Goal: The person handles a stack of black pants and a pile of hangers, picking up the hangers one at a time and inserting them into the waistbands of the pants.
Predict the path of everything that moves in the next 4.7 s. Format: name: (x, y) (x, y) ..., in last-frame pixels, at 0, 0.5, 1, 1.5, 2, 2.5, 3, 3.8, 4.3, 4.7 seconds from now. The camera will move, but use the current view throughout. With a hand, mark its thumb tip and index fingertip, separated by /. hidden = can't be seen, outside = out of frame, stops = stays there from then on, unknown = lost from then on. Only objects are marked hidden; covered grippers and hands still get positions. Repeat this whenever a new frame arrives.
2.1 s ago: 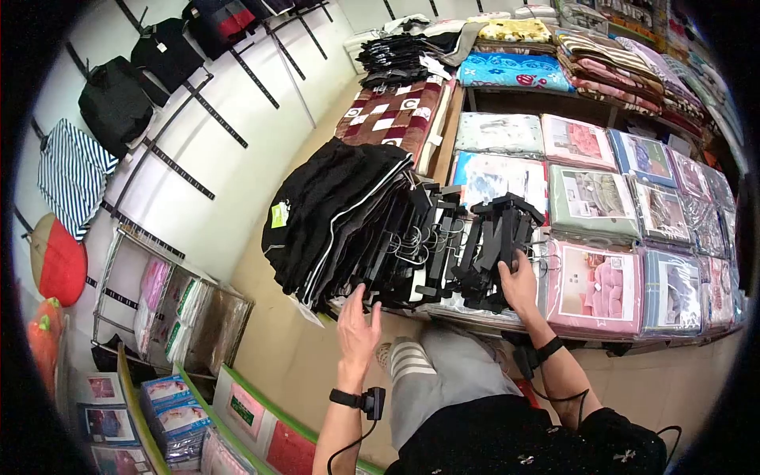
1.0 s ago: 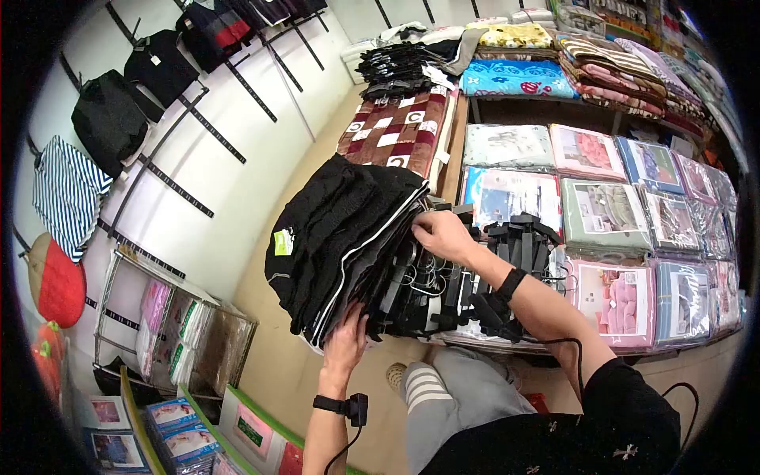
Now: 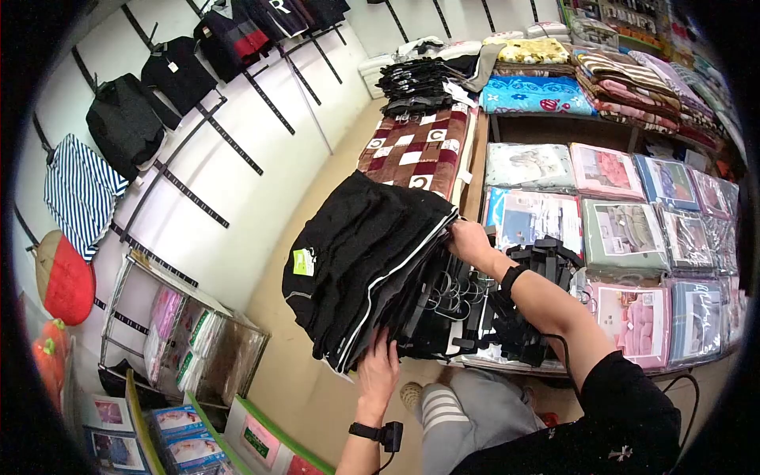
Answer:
stack of black pants: (360, 261) (361, 258) (358, 256) (357, 258) (355, 259) (354, 269) (369, 279) (369, 279) (361, 272) (358, 269)
black clip hanger: (418, 302) (419, 299) (423, 292) (421, 296) (419, 296) (434, 294) (547, 326) (541, 296) (543, 286) (543, 286)
left hand: (396, 343)/(387, 327) (396, 342)/(382, 329) (391, 336)/(373, 324) (387, 336)/(367, 322) (392, 339)/(372, 324) (414, 349)/(399, 339) (511, 391)/(505, 374) (417, 373)/(402, 353) (406, 358)/(400, 336) (403, 355)/(394, 340)
right hand: (450, 243)/(453, 232) (447, 241)/(446, 231) (450, 238)/(452, 234) (446, 245)/(449, 236) (445, 235)/(435, 227) (476, 239)/(470, 226) (544, 367)/(537, 344) (546, 322)/(557, 302) (534, 318)/(537, 305) (441, 290)/(432, 279)

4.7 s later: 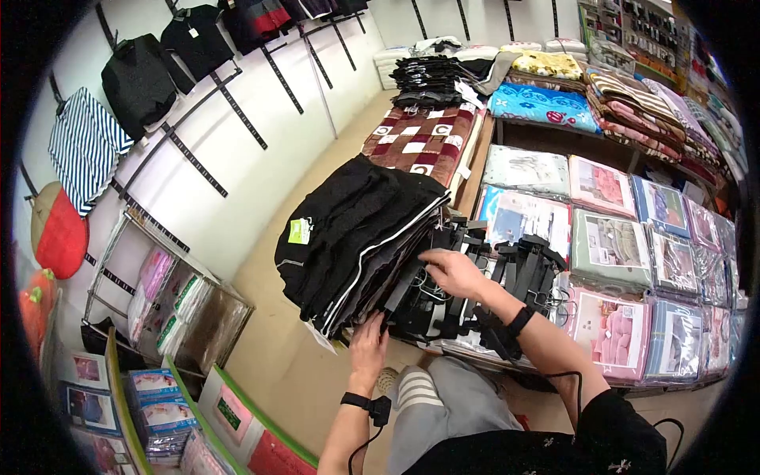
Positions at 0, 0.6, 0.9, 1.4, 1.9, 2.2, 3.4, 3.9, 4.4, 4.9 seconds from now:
stack of black pants: (354, 240) (353, 235) (352, 235) (353, 235) (359, 246) (359, 246) (369, 233) (372, 239) (366, 234) (364, 220)
black clip hanger: (407, 275) (406, 275) (404, 276) (400, 268) (468, 292) (510, 309) (533, 289) stops
left hand: (386, 329)/(379, 313) (384, 329)/(374, 310) (383, 325)/(372, 309) (371, 315)/(362, 306) (424, 352)/(416, 334) (469, 371)/(466, 352) (354, 298)/(363, 259) (347, 293)/(354, 245) (333, 283)/(347, 234) (327, 272)/(339, 220)
right hand: (429, 268)/(422, 257) (443, 235)/(440, 227) (445, 236)/(445, 230) (441, 227)/(443, 226) (514, 248)/(516, 211) (514, 337)/(520, 313) (523, 306)/(539, 290) (474, 315)/(475, 304) (426, 251)/(417, 240) (418, 230)/(410, 225)

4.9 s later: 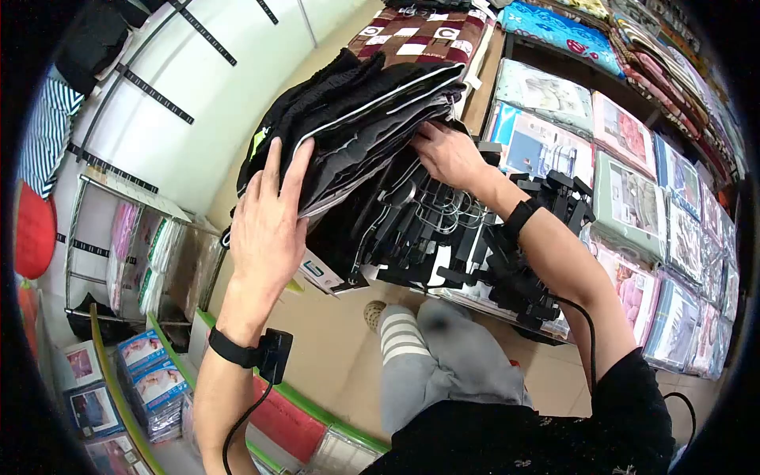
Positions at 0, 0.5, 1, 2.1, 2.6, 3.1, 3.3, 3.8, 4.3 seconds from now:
stack of black pants: (347, 137) (347, 139) (336, 158) (339, 162) (338, 161) (341, 164) stops
black clip hanger: hidden hidden hidden (393, 205) (385, 202) (402, 207) (441, 225) (590, 272) (605, 278)
left hand: (294, 220)/(306, 142) (296, 221)/(309, 143) (336, 252)/(361, 215) (353, 265)/(332, 253) (342, 261)/(326, 250) (363, 282)/(344, 263) (393, 315)/(375, 294) (534, 345)/(537, 322) (373, 293)/(354, 272)
right hand: (423, 152)/(412, 144) (418, 146)/(421, 141) (424, 146)/(419, 136) (419, 145)/(417, 136) (424, 140)/(418, 137) (458, 145)/(450, 134) (500, 179)/(486, 150) (564, 308)/(569, 279) (598, 299)/(599, 280)

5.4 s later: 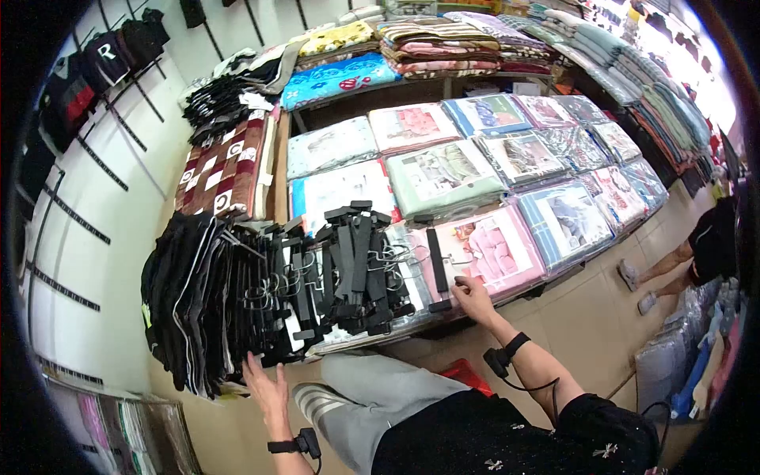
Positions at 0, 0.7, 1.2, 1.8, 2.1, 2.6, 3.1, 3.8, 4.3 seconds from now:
left hand: (278, 368)/(246, 354) (250, 365)/(225, 351) (242, 363)/(226, 344) (237, 361)/(221, 342) (237, 357)/(222, 343) (237, 354)/(222, 344) (236, 354)/(221, 346) (234, 357)/(219, 350) (238, 351)/(220, 350)
right hand: (452, 288)/(456, 280) (516, 334)/(516, 329) (511, 344)/(512, 338) (511, 347)/(510, 342) (514, 346)/(514, 341) (472, 262)/(470, 254) (247, 272)/(241, 264) (246, 258)/(249, 247) (235, 247)/(239, 247)

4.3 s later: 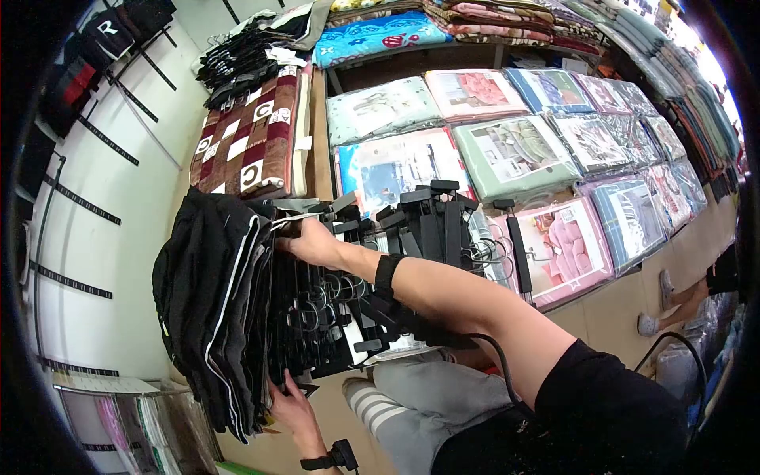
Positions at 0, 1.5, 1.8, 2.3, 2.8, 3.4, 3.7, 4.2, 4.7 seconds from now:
black clip hanger: (280, 311) (554, 310) (539, 260) (521, 255) (522, 256) (518, 257) (516, 257) (517, 257) (534, 256)
left hand: (286, 373)/(262, 371) (525, 404)/(527, 378) (383, 403)/(362, 388) (316, 374)/(283, 359) (293, 375)/(273, 356) (289, 369)/(268, 355) stops
right hand: (276, 240)/(280, 238) (554, 333)/(542, 330) (547, 273)/(538, 272) (522, 274)/(528, 259) (523, 281)/(527, 263) (530, 281)/(525, 277) (529, 280)/(524, 277) (530, 280)/(524, 279) (550, 250)/(547, 241)

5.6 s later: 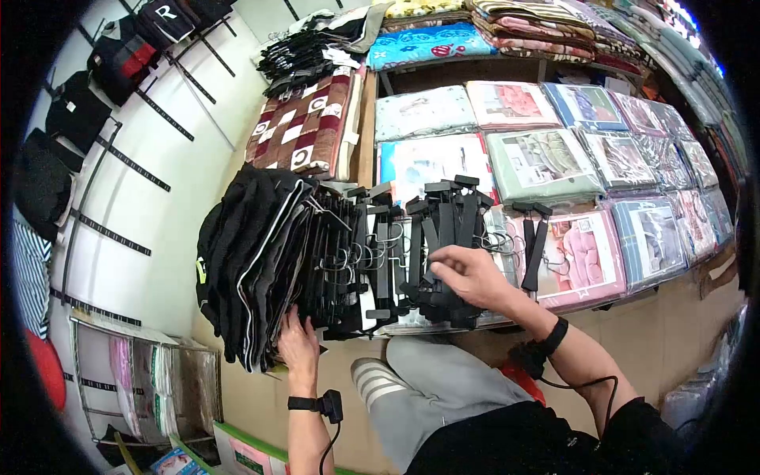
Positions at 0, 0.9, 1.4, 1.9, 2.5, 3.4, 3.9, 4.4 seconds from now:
stack of black pants: (252, 264) (252, 256) (255, 255) (259, 259) (259, 259) (259, 259) (263, 250) (259, 243)
black clip hanger: hidden (305, 262) (309, 257) (344, 263) (534, 291) (523, 252) (525, 251) (528, 246)
left hand: (306, 320)/(294, 306) (301, 318)/(287, 306) (304, 318)/(292, 306) (331, 349)/(316, 333) (488, 378)/(486, 359) (302, 336)/(252, 310) (277, 317)/(247, 274) (239, 294)/(226, 241)
right hand: (435, 269)/(434, 262) (319, 202)/(329, 197) (318, 195)/(331, 193) (352, 198)/(362, 201) (587, 266)/(543, 257) (570, 238)/(531, 240) (546, 225)/(527, 232) (537, 232)/(536, 233)

